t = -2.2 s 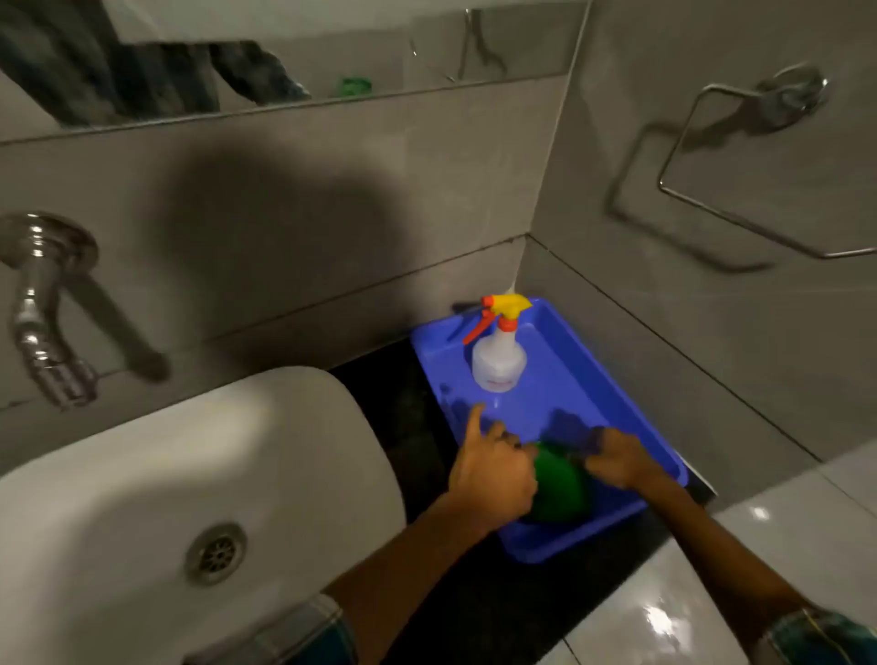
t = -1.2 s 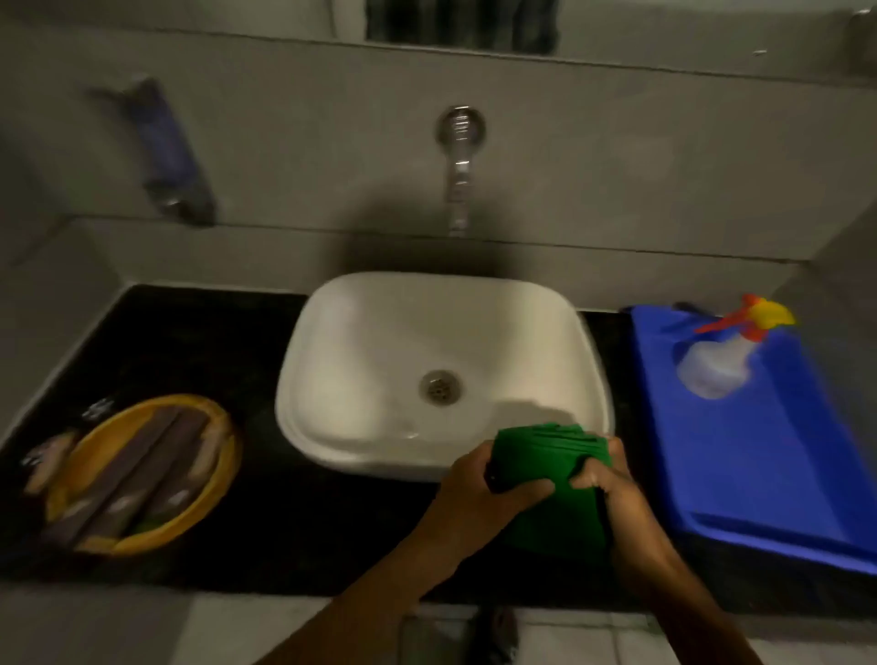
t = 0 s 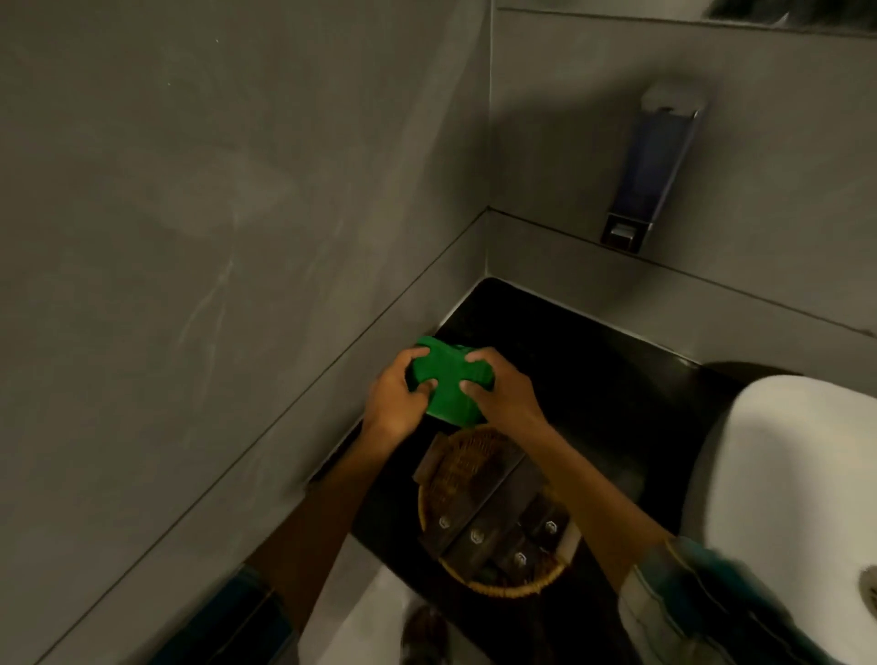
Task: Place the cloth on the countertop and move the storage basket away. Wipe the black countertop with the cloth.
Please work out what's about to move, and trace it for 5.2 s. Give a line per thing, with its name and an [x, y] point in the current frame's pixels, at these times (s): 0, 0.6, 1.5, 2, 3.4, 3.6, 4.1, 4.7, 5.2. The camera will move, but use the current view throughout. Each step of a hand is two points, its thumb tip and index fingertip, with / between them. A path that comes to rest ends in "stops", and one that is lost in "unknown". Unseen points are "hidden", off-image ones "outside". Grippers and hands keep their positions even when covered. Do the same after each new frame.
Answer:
green cloth: [449, 378] [521, 359] [523, 387] [523, 387] [588, 488] [495, 568] [492, 533] [458, 372] [418, 425]
round wicker basket with brown boxes: [496, 511] [496, 511] outside outside outside stops
left hand: [433, 384]/[428, 353] [511, 383]/[515, 368] [521, 602]/[528, 558] outside [423, 486]/[435, 453] [423, 487]/[435, 454] [407, 492]/[416, 459] [343, 502]/[341, 466] [346, 500]/[344, 466]
right hand: [465, 386]/[467, 364] [541, 388]/[550, 379] outside outside [562, 475]/[605, 460] [459, 583]/[503, 545] [458, 537]/[496, 508] [461, 393]/[473, 364] [391, 461]/[402, 423]

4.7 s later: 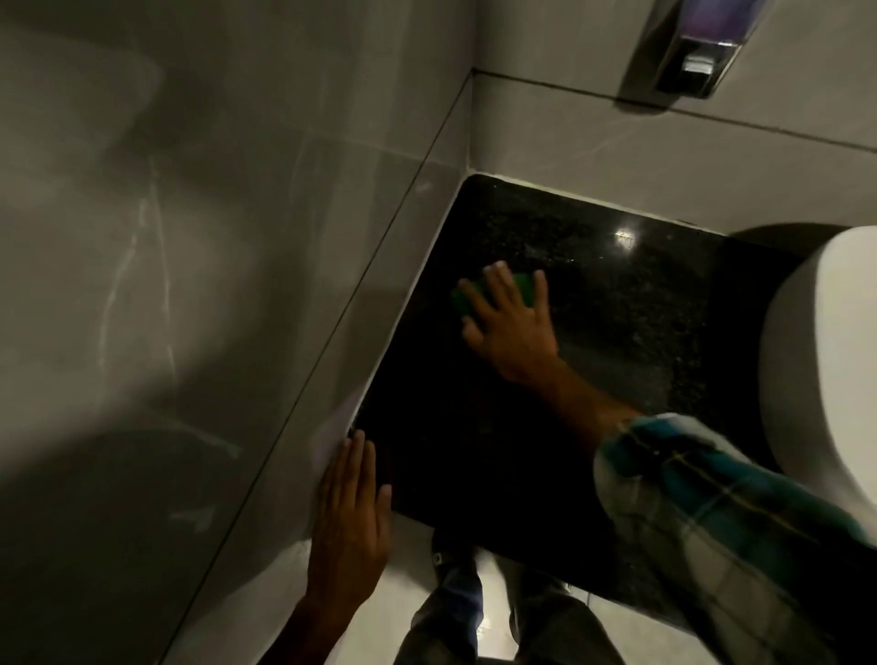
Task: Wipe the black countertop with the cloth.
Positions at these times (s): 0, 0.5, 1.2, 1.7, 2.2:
green cloth: [496, 299] [470, 378] [543, 412] [655, 266] [663, 239]
left hand: [389, 487]/[369, 444] [392, 484]/[371, 443] [487, 367]/[476, 332] [497, 336]/[482, 305] [494, 334]/[483, 303]
right hand: [486, 322]/[489, 285] [428, 422]/[426, 374] [503, 443]/[508, 394] [605, 269]/[634, 248] [624, 262]/[646, 234]

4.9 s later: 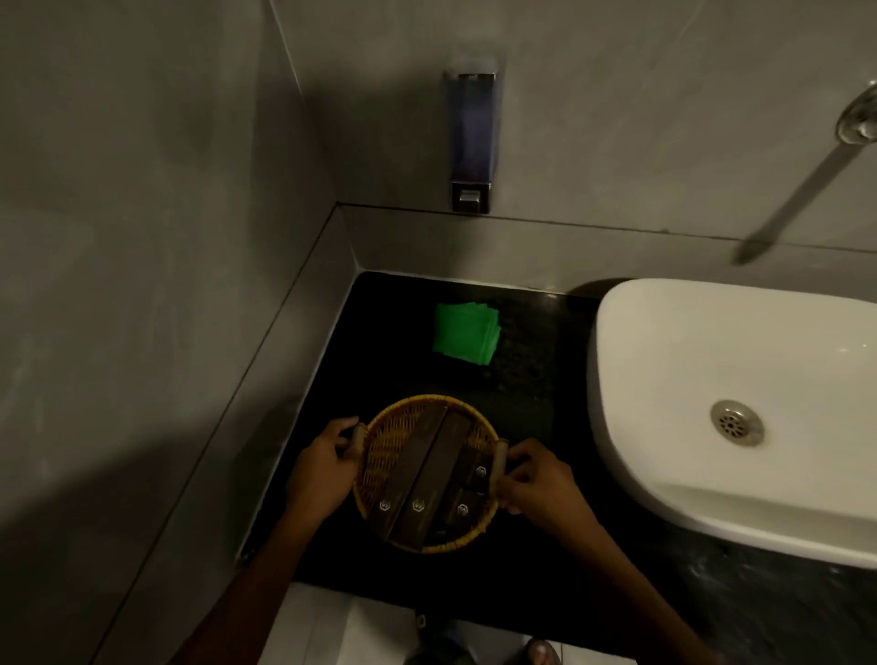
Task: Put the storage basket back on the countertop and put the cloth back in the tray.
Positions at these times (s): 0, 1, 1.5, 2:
green cloth: [467, 333] [501, 310] outside outside
round wicker basket with brown boxes: [428, 473] [442, 458] [442, 458] hidden
left hand: [362, 432]/[361, 423] [495, 309]/[485, 308] outside outside
right hand: [498, 473]/[506, 468] [523, 336]/[529, 307] outside outside

